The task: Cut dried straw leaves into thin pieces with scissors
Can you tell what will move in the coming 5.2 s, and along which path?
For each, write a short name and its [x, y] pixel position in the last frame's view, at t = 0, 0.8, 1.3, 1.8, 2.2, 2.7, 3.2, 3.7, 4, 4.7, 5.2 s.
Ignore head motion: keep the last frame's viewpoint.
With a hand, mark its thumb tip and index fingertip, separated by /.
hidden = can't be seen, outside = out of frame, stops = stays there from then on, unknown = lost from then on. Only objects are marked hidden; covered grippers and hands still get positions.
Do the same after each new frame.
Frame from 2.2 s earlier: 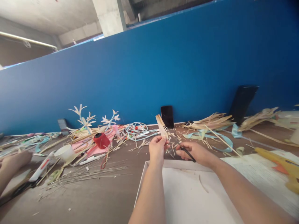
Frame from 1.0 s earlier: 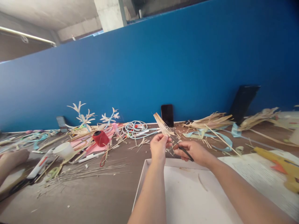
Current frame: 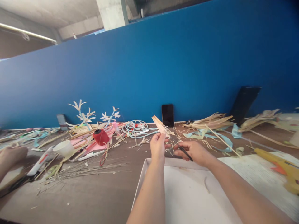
black-handled scissors: [180, 147] [179, 147] [179, 146] [179, 148] [179, 148] [180, 148] [179, 148] [180, 148] [188, 144] [189, 136] [186, 137]
dried straw leaf: [161, 127] [161, 128] [163, 128] [163, 127] [162, 130] [163, 131] [164, 131] [164, 131] [161, 131] [176, 135] [173, 140]
left hand: [165, 132]/[164, 134] [165, 133]/[164, 135] [167, 134]/[167, 136] [162, 132]/[162, 133] [162, 132]/[162, 134] [163, 132]/[164, 135] [164, 133]/[165, 135] [164, 133]/[165, 136] [161, 132]/[162, 135] [176, 136]/[174, 139] [171, 134]/[170, 138]
right hand: [174, 152]/[174, 151] [173, 152]/[174, 151] [174, 151]/[175, 152] [174, 153]/[174, 151] [173, 154]/[173, 152] [174, 153]/[173, 150] [173, 152]/[172, 150] [174, 152]/[173, 151] [180, 146]/[180, 144] [181, 140]/[179, 135] [179, 145]/[178, 137]

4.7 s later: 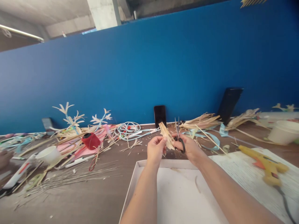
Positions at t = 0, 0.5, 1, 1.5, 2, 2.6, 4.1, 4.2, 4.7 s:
black-handled scissors: [179, 137] [177, 138] [173, 139] [177, 136] [182, 134] [185, 133] [168, 150] stops
dried straw leaf: [167, 136] [164, 141] [160, 142] [155, 140] [172, 140] [175, 142] [143, 129] [144, 129] [145, 128]
left hand: [167, 137]/[166, 140] [162, 135]/[161, 139] [157, 136]/[157, 140] [153, 134]/[154, 137] [171, 141]/[171, 137] [177, 148]/[173, 150] [150, 133]/[149, 134] [152, 133]/[150, 135] [154, 134]/[152, 135]
right hand: [172, 141]/[170, 136] [170, 146]/[169, 138] [166, 148]/[166, 141] [175, 141]/[176, 135] [174, 140]/[174, 132] [177, 138]/[178, 131] [163, 155]/[161, 151] [162, 153]/[161, 148] [162, 153]/[161, 149]

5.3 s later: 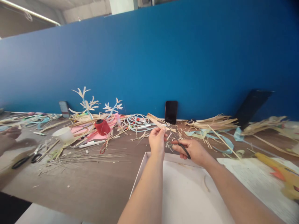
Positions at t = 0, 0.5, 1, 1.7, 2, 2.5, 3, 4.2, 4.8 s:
dried straw leaf: [156, 121] [157, 118] [163, 119] [163, 120] [162, 121] [166, 122] [166, 123] [169, 124] [173, 125]
left hand: [165, 127]/[163, 128] [163, 126]/[162, 126] [166, 127]/[166, 128] [167, 127]/[166, 128] [167, 127]/[167, 129] [169, 129]/[170, 131] [170, 129]/[170, 131] [172, 130]/[173, 133] [176, 132]/[176, 135]

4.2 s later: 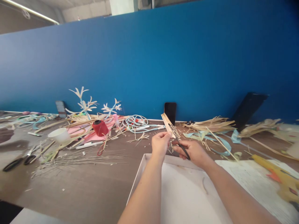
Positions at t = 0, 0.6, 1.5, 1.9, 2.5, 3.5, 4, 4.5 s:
black-handled scissors: [180, 145] [180, 142] [182, 141] [184, 142] [186, 141] [188, 142] stops
dried straw leaf: [168, 126] [171, 127] [174, 128] [175, 129] [175, 127] [178, 128] [177, 129] [176, 130]
left hand: [171, 131]/[171, 135] [174, 134]/[174, 137] [176, 136]/[176, 139] [176, 136]/[175, 139] [174, 134]/[171, 136] [173, 133]/[170, 137] [170, 132]/[168, 135] [168, 131]/[165, 134]
right hand: [174, 148]/[172, 144] [174, 146]/[174, 147] [176, 145]/[178, 149] [177, 144]/[177, 147] [180, 142]/[177, 141] [181, 144]/[177, 141] [182, 143]/[178, 142] [183, 146]/[178, 144]

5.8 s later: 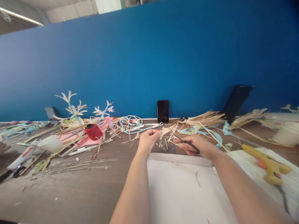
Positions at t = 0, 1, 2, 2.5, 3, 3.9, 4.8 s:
black-handled scissors: [185, 141] [184, 141] [176, 144] stops
dried straw leaf: [169, 131] [171, 130] [158, 121] [154, 121] [152, 126] [153, 125] [158, 121]
left hand: [162, 131]/[160, 134] [171, 139]/[167, 141] [160, 130]/[159, 132] [160, 129]/[159, 131] [163, 130]/[160, 132] [163, 130]/[160, 132] [162, 130]/[162, 131]
right hand: [178, 144]/[175, 144] [178, 142]/[181, 150] [172, 146]/[168, 143] [168, 147]/[164, 143] [168, 145]/[165, 141] [167, 143]/[166, 141] [169, 147]/[166, 144]

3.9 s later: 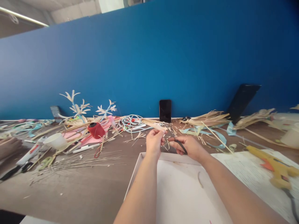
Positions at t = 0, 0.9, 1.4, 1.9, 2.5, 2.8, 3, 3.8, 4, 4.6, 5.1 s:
dried straw leaf: [155, 124] [160, 121] [161, 120] [160, 121] [158, 122] [157, 123] [160, 124] [163, 126] stops

